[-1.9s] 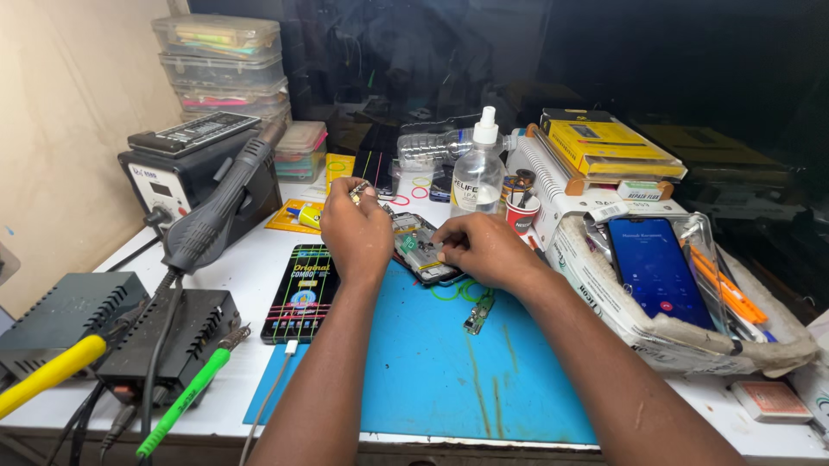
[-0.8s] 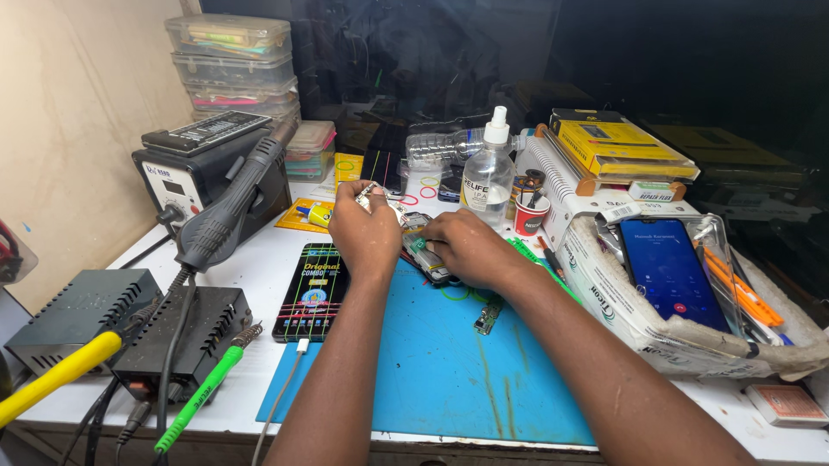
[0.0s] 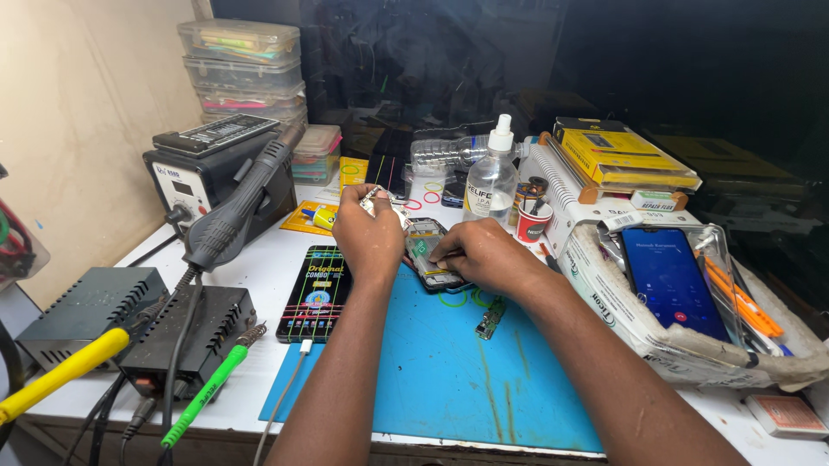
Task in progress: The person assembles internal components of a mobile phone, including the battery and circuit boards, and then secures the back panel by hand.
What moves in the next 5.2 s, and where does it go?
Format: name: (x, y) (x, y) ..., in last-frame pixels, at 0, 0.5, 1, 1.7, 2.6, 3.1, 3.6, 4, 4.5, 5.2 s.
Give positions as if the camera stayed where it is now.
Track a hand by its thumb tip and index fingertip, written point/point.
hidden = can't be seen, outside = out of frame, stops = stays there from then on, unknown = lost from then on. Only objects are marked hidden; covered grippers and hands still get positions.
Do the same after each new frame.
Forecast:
phone chassis with battery: (427, 254) (427, 254) (427, 254) (427, 254) (427, 254) (451, 244) (449, 239) (430, 207) (463, 235) (470, 242)
motherboard with copper shield: (383, 205) (382, 203) (380, 203) (379, 205) (462, 197) (478, 193) (492, 188) (497, 172) (496, 171) (475, 191)
left hand: (381, 191)/(376, 191) (378, 190)/(374, 187) (378, 192)/(373, 190) (376, 191)/(371, 189) (417, 191)/(388, 218) (469, 270)/(395, 235) (434, 243)/(422, 247) (423, 218)/(398, 195) (454, 229)/(436, 207) (465, 234)/(454, 211)
right hand: (445, 264)/(432, 258) (436, 269)/(424, 260) (432, 301)/(432, 277) (422, 303)/(416, 291) (465, 203)/(469, 197) (485, 201)/(493, 191) (493, 194)/(501, 190) (506, 181)/(514, 170) (517, 175)/(513, 161) (499, 192)/(498, 182)

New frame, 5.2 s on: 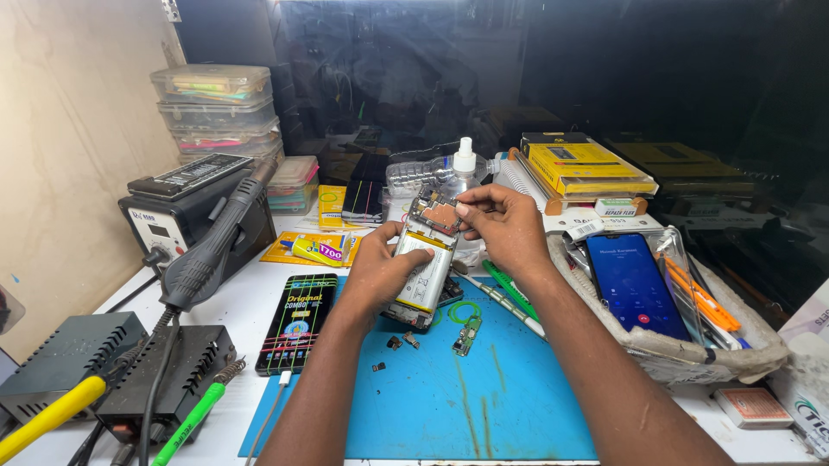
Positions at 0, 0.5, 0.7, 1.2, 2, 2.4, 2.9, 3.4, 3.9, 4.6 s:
motherboard with copper shield: (437, 212) (434, 213) (432, 213) (432, 217) (427, 220) (423, 221) (420, 218) (420, 207) stops
left hand: (429, 254)/(419, 232) (426, 252)/(417, 228) (428, 250)/(419, 227) (428, 252)/(418, 226) (422, 222)/(415, 231) (423, 220)/(411, 235) (415, 223)/(406, 235) (405, 214)/(412, 224) (406, 219)/(413, 219) (413, 219)/(415, 220)
right hand: (459, 211)/(459, 201) (460, 210)/(459, 201) (458, 211)/(456, 201) (455, 216)/(454, 207) (447, 218)/(453, 211) (442, 217)/(452, 212) (439, 215)/(456, 204) (439, 213)/(435, 221) (441, 212)/(437, 218) (444, 211)/(440, 215)

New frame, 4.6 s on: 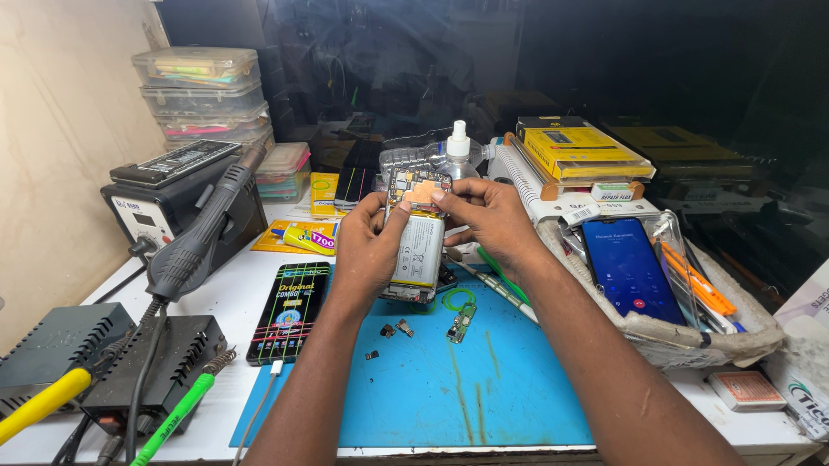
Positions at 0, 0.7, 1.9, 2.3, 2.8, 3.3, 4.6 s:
left hand: (407, 205)/(409, 206) (406, 205)/(410, 206) (404, 210)/(416, 201) (404, 204)/(414, 202) (408, 205)/(415, 202) (412, 199)/(420, 198) (423, 208)/(414, 203)

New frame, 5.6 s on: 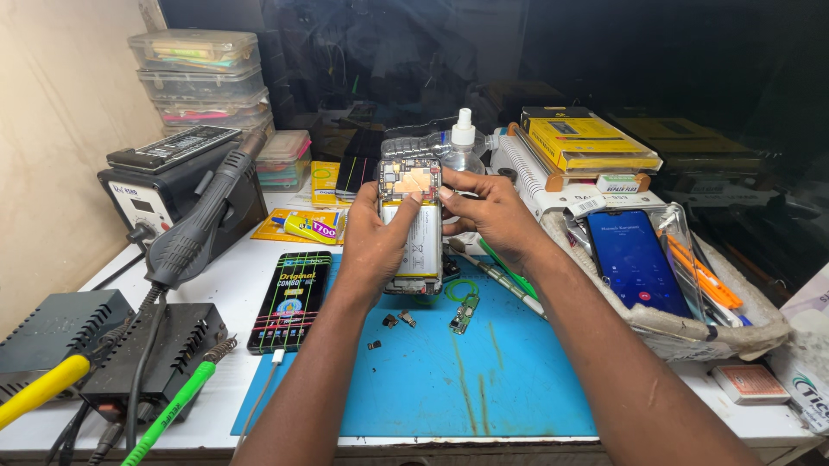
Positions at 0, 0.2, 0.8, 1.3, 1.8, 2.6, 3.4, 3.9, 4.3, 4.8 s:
motherboard with copper shield: (409, 180) (412, 181) (413, 183) (410, 180) (414, 179) (413, 181) (409, 179) (391, 175) (402, 179) (403, 185)
left hand: (417, 195)/(404, 187) (420, 197)/(408, 189) (419, 199)/(404, 192) (416, 197)/(401, 187) (417, 198)/(403, 185) (416, 199)/(400, 188) (417, 194)/(405, 185) (398, 188)/(392, 183) (411, 192)/(401, 184) (415, 203)/(401, 192)
right hand: (441, 196)/(427, 175) (439, 194)/(426, 178) (428, 201)/(424, 180) (432, 196)/(424, 176) (431, 198)/(426, 176) (430, 198)/(426, 180) (441, 191)/(429, 177) (463, 198)/(465, 192) (433, 191)/(425, 184) (432, 198)/(426, 186)

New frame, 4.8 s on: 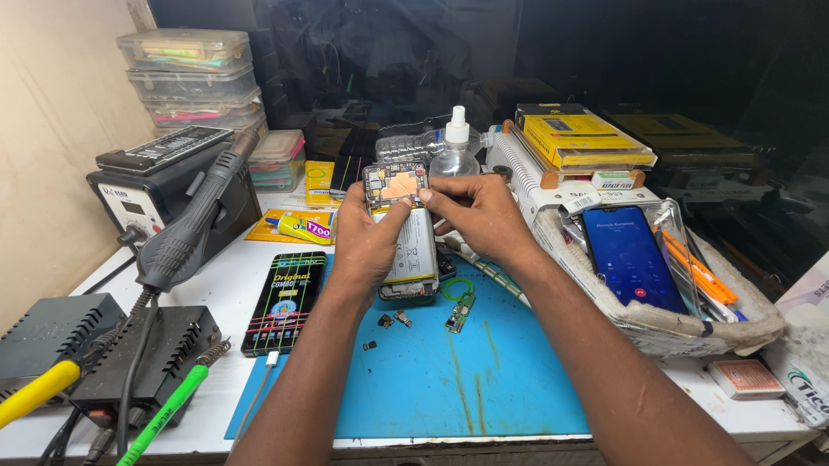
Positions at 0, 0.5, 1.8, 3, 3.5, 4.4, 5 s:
phone chassis with battery: (403, 233) (403, 235) (403, 234) (404, 233) (405, 232) (405, 233) (418, 216)
motherboard with copper shield: (395, 184) (397, 184) (395, 185) (395, 184) (393, 185) (396, 184) (414, 165)
left hand: (407, 202)/(394, 191) (409, 202)/(393, 184) (412, 198)/(393, 188) (413, 195)/(394, 185) (416, 202)/(396, 187) (411, 202)/(396, 184) (392, 187)/(396, 181)
right hand: (425, 197)/(419, 185) (421, 202)/(417, 188) (428, 196)/(419, 186) (429, 195)/(420, 185) (429, 194)/(419, 183) (424, 198)/(418, 190) (439, 180)/(434, 173)

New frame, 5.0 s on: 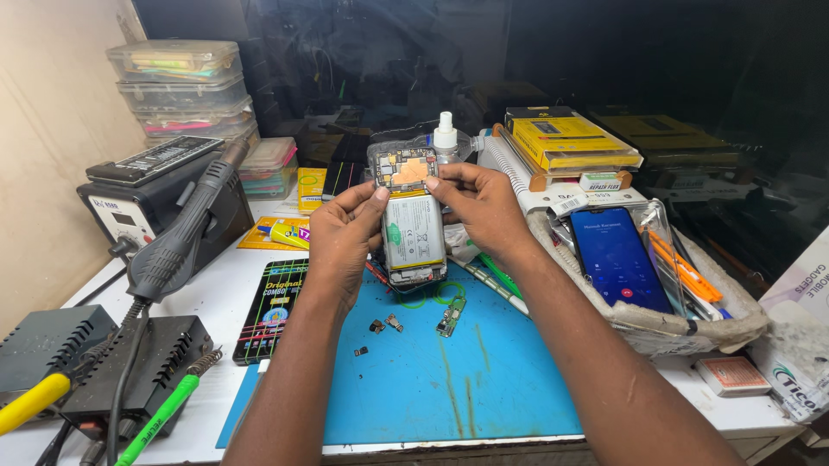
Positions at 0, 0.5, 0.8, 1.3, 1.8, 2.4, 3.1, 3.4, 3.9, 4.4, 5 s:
phone chassis with battery: (411, 220) (409, 221) (408, 221) (406, 223) (411, 222) (409, 223) (406, 222) (406, 219) (400, 219) (329, 214) (323, 218)
motherboard with copper shield: (405, 170) (404, 170) (403, 170) (400, 175) (407, 173) (402, 175) (402, 173) (403, 166) (401, 165) (297, 177) (289, 191)
left hand: (384, 192)/(388, 185) (382, 191)/(390, 187) (382, 191)/(390, 188) (381, 194)/(387, 192) (388, 192)/(395, 185) (384, 196)/(387, 193) (378, 187)/(388, 192) (345, 167)/(388, 181) (347, 170)/(434, 197) (268, 183)/(345, 181) (260, 187)/(311, 180)
right hand: (431, 184)/(426, 177) (428, 185)/(424, 178) (427, 187)/(422, 178) (426, 189)/(421, 179) (432, 187)/(427, 179) (427, 191)/(422, 179) (427, 189)/(424, 177) (431, 182)/(423, 179) (424, 187)/(421, 178) (423, 219)/(420, 218) (460, 335)/(451, 319)

